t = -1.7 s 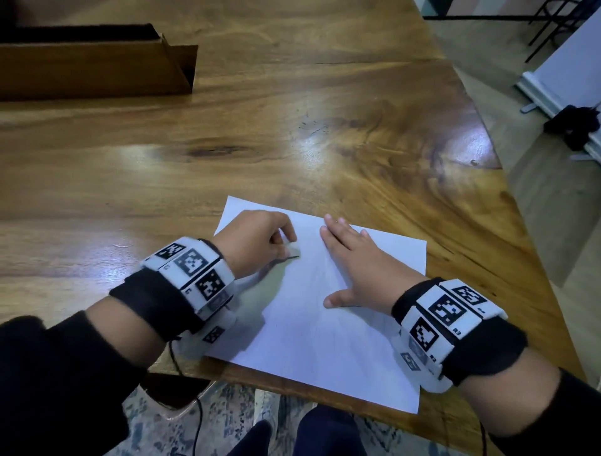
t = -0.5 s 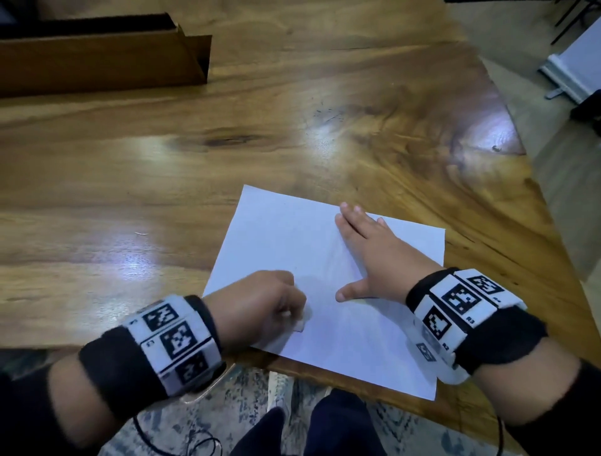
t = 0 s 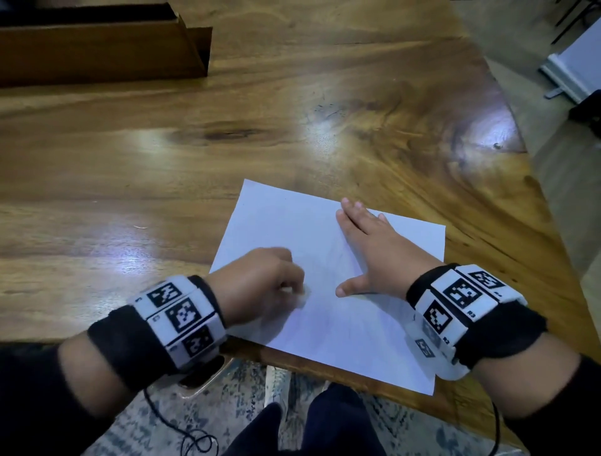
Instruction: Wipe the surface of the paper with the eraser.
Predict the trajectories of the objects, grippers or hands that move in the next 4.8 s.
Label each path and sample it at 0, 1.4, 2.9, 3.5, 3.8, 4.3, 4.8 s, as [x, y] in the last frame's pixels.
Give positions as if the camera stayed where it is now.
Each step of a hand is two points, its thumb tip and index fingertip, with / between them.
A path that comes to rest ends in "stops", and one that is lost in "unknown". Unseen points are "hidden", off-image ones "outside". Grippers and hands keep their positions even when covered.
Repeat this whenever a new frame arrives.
small white eraser: [300, 296] [302, 335] [314, 288] [341, 227] [325, 259] [322, 276] [335, 238]
left hand: [300, 296]/[298, 298] [295, 326]/[290, 332] [313, 282]/[318, 277] [340, 226]/[346, 218] [321, 254]/[328, 254] [321, 270]/[327, 267] [336, 238]/[339, 234]
right hand: [331, 293]/[337, 205] [330, 291]/[337, 205] [346, 284]/[356, 203] stops

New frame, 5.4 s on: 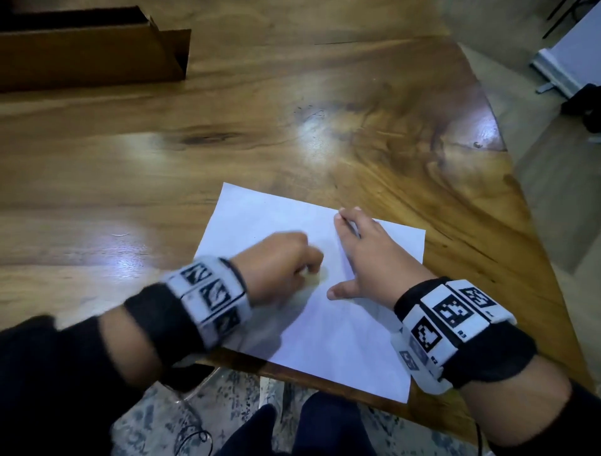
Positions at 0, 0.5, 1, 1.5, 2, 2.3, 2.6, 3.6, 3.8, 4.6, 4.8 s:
small white eraser: [312, 278] [305, 304] [302, 311] [298, 328] [301, 302] [290, 340] [308, 324] [293, 340] [295, 309] [310, 290] [309, 275]
left hand: [310, 274]/[313, 273] [302, 302]/[304, 303] [301, 308]/[300, 311] [303, 321]/[300, 326] [304, 293]/[303, 299] [291, 332]/[290, 340] [311, 323]/[304, 331] [292, 331]/[290, 339] [300, 305]/[294, 313] [318, 284]/[322, 265] [315, 273]/[312, 272]
right hand: [321, 293]/[334, 208] [321, 293]/[333, 209] [321, 291]/[334, 208] [321, 293]/[334, 208] [321, 293]/[334, 208] [322, 292]/[335, 209] [321, 291]/[334, 208] [321, 291]/[334, 208] [321, 291]/[334, 209] [322, 289]/[335, 208] [334, 292]/[360, 205]

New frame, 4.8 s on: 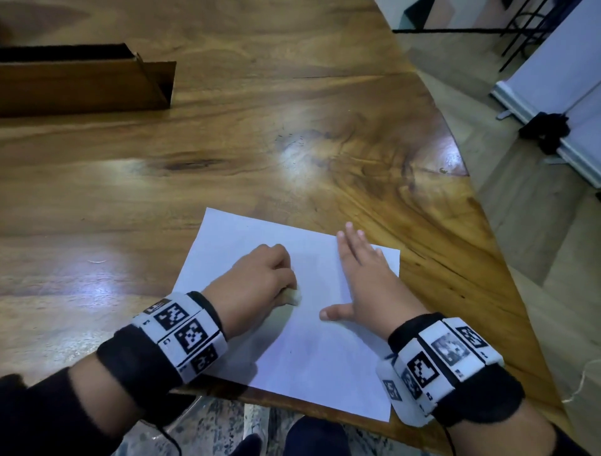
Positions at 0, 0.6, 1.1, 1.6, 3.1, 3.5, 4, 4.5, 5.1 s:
small white eraser: [291, 297] [271, 284] [283, 278] [292, 249] [284, 301] [283, 307] [285, 310] [289, 290] [297, 279]
white sheet of paper: [279, 309] [252, 311] stops
left hand: [296, 295]/[294, 294] [279, 282]/[277, 274] [278, 269]/[284, 266] [288, 242]/[292, 239] [287, 289]/[290, 285] [286, 296]/[287, 297] [289, 299]/[291, 299] [293, 281]/[295, 278] [294, 270]/[295, 270]
right hand: [316, 313]/[338, 228] [298, 315]/[307, 236] [296, 318]/[304, 235] stops

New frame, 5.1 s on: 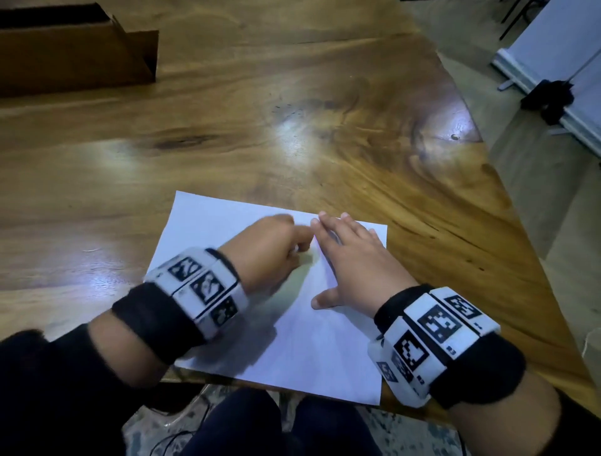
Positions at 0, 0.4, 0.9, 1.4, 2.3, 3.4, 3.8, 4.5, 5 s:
small white eraser: [305, 258] [298, 266] [290, 314] [288, 285] [298, 306] [295, 328] [291, 351] [309, 235] [294, 276]
left hand: [301, 249]/[303, 249] [299, 257]/[298, 258] [292, 305]/[286, 311] [294, 281]/[292, 272] [304, 292]/[303, 288] [297, 318]/[299, 316] [294, 345]/[297, 343] [307, 234]/[310, 228] [289, 270]/[297, 265]
right hand: [306, 300]/[311, 212] [306, 300]/[311, 213] [308, 302]/[312, 215] [309, 328]/[322, 226] [311, 334]/[321, 228] [311, 334]/[320, 227] [310, 334]/[324, 224] [304, 321]/[322, 220] [305, 321]/[323, 221]

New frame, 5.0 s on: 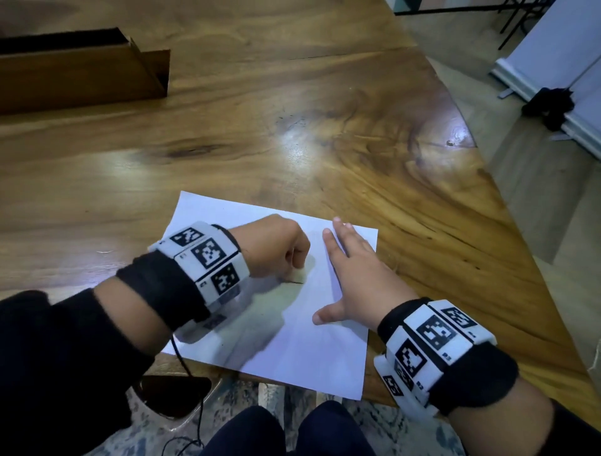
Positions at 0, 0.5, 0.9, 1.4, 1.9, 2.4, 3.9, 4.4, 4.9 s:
small white eraser: [297, 275] [304, 258] [309, 275] [314, 247] [315, 265] [308, 292] [301, 300] [311, 307] [297, 340]
left hand: [292, 270]/[300, 265] [299, 253]/[306, 249] [307, 263]/[315, 260] [314, 236]/[317, 235] [314, 259]/[312, 260] [307, 285]/[304, 287] [298, 298]/[304, 293] [311, 301]/[311, 297] [298, 341]/[294, 333]
right hand: [308, 318]/[324, 223] [308, 318]/[324, 223] [309, 319]/[325, 223] [308, 317]/[325, 223] [308, 318]/[326, 224] [309, 319]/[326, 225] [314, 329]/[336, 226] stops

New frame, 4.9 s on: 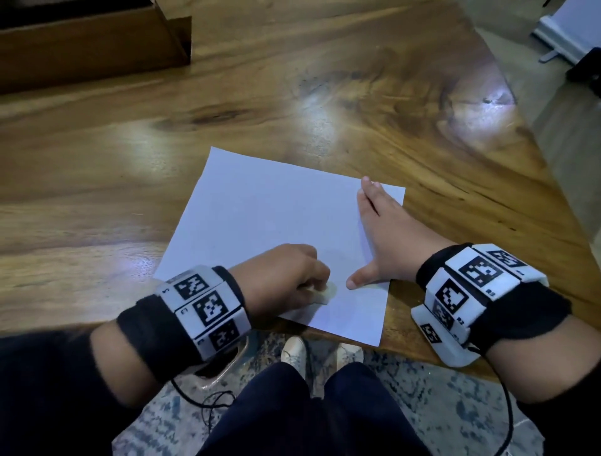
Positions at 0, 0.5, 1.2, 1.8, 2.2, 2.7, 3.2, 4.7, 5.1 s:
small white eraser: [323, 295] [322, 304] [311, 299] [329, 283] [327, 300] [322, 303] [323, 227] [348, 202] [344, 222]
white sheet of paper: [279, 243] [279, 243] [279, 243] [279, 243] [279, 243] [278, 241] [263, 246] stops
left hand: [324, 296]/[320, 289] [326, 302]/[324, 294] [315, 296]/[308, 294] [328, 279]/[335, 273] [330, 294]/[328, 289] [327, 302]/[323, 295] [317, 220]/[326, 212] [345, 206]/[349, 197] [339, 221]/[346, 215]

